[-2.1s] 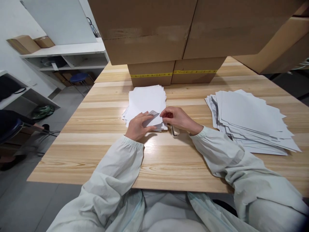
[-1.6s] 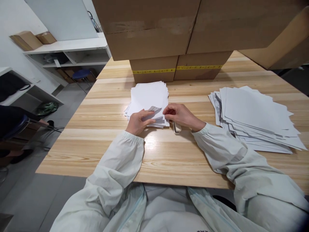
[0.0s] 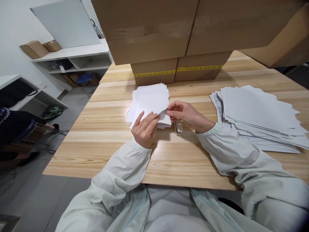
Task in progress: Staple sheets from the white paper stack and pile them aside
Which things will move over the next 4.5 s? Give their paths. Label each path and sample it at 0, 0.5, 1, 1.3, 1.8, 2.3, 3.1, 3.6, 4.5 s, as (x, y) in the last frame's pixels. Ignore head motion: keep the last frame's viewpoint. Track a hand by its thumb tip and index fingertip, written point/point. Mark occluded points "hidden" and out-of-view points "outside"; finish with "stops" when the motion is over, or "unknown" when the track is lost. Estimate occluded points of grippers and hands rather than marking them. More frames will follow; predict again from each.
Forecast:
set of white paper sheets: (151, 105) (157, 105) (154, 101) (159, 101) (157, 114) (152, 113) (157, 110) (151, 109) (160, 103)
left hand: (156, 121)/(161, 119) (146, 122)/(142, 106) (135, 108)/(129, 101) (125, 101)/(142, 100) (153, 114)/(140, 98) (164, 125)/(156, 112) (153, 114)/(150, 119) (151, 113)/(148, 119) unknown
right hand: (165, 112)/(169, 109) (174, 91)/(172, 97) (164, 96)/(166, 101) (178, 99)/(172, 105) (167, 116)/(163, 104) (156, 137)/(157, 106) (168, 115)/(174, 88) (161, 132)/(159, 112) (176, 115)/(181, 124)

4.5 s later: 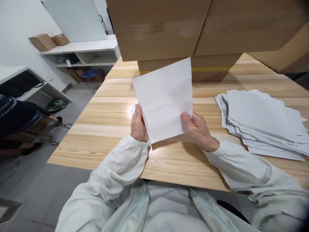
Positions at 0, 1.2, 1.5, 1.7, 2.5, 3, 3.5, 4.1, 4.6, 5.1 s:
set of white paper sheets: (165, 101) (178, 117) (196, 109) (187, 115) (204, 133) (202, 135) (201, 131) (198, 135) (209, 139) (208, 177)
right hand: (181, 113)/(185, 123) (241, 112)/(237, 121) (212, 123)/(206, 121) (198, 129)/(196, 119) (201, 137)/(204, 131) (197, 138)/(203, 136) (195, 137)/(199, 134) (194, 139)/(199, 136) unknown

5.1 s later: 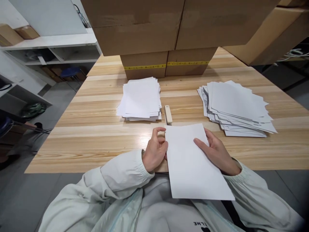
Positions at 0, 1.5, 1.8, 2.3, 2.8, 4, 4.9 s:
set of white paper sheets: (193, 162) (187, 145) (187, 148) (186, 149) (195, 148) (222, 99) (222, 99)
right hand: (194, 138)/(194, 127) (170, 98)/(166, 98) (157, 100)/(154, 97) (155, 102)/(152, 95) (221, 151)/(212, 144) (181, 102)/(178, 96) (153, 120)/(150, 118)

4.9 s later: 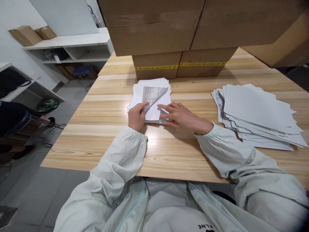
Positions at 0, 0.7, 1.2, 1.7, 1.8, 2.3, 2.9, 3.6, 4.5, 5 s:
set of white paper sheets: (152, 97) (151, 96) (146, 94) (164, 99) (164, 101) (158, 100) (158, 108) (154, 103) (158, 106) (157, 99)
left hand: (142, 109)/(149, 104) (142, 110)/(148, 102) (135, 101)/(137, 103) (164, 125)/(169, 125) (164, 124)/(172, 121) (161, 122)/(170, 116) (133, 96)/(143, 92) (136, 99)/(140, 99) (143, 100)/(143, 99) (147, 106)/(144, 103)
right hand: (164, 123)/(160, 120) (168, 114)/(162, 111) (169, 108)/(164, 103) (178, 90)/(168, 98) (177, 90)/(165, 97) (179, 88)/(163, 100) (171, 104)/(167, 105) (211, 65)/(204, 72) (169, 105)/(179, 113) (165, 111)/(169, 91)

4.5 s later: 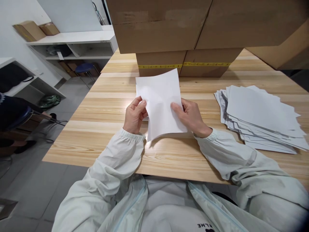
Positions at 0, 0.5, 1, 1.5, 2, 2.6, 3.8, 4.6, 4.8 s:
set of white paper sheets: (161, 104) (161, 98) (179, 124) (194, 140) (207, 173) (206, 162) (202, 163) (288, 98) (276, 100)
left hand: (147, 98)/(147, 97) (151, 104)/(148, 101) (172, 122)/(168, 114) (181, 124)/(174, 114) (186, 155)/(188, 151) (180, 143)/(187, 141) (182, 142)/(188, 139) (164, 121)/(168, 121) (159, 113)/(160, 107)
right hand: (173, 104)/(182, 112) (168, 109)/(173, 90) (186, 130)/(185, 123) (212, 125)/(212, 113) (212, 149)/(212, 132) (214, 140)/(214, 127) (179, 104)/(180, 89) (273, 112)/(264, 107) unknown

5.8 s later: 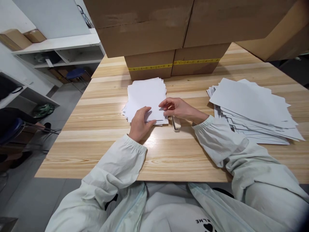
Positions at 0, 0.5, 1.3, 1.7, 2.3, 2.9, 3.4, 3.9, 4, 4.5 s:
set of white paper sheets: (147, 97) (147, 97) (147, 97) (147, 97) (147, 97) (147, 98) (147, 98) (147, 99) (146, 97) (151, 102)
left hand: (154, 120)/(151, 109) (154, 119)/(151, 109) (154, 120)/(151, 109) (154, 120)/(151, 109) (143, 112)/(141, 108) (146, 115)/(149, 113) (149, 117)/(150, 113) (146, 115)/(146, 114) (140, 111)/(141, 113) (151, 124)/(154, 124)
right hand: (163, 114)/(160, 109) (164, 115)/(159, 109) (163, 117)/(158, 110) (163, 117)/(158, 111) (162, 115)/(159, 106) (162, 114)/(162, 114) (162, 112)/(164, 114) (160, 107)/(162, 109) (160, 103)/(163, 107) (165, 92)/(159, 104)

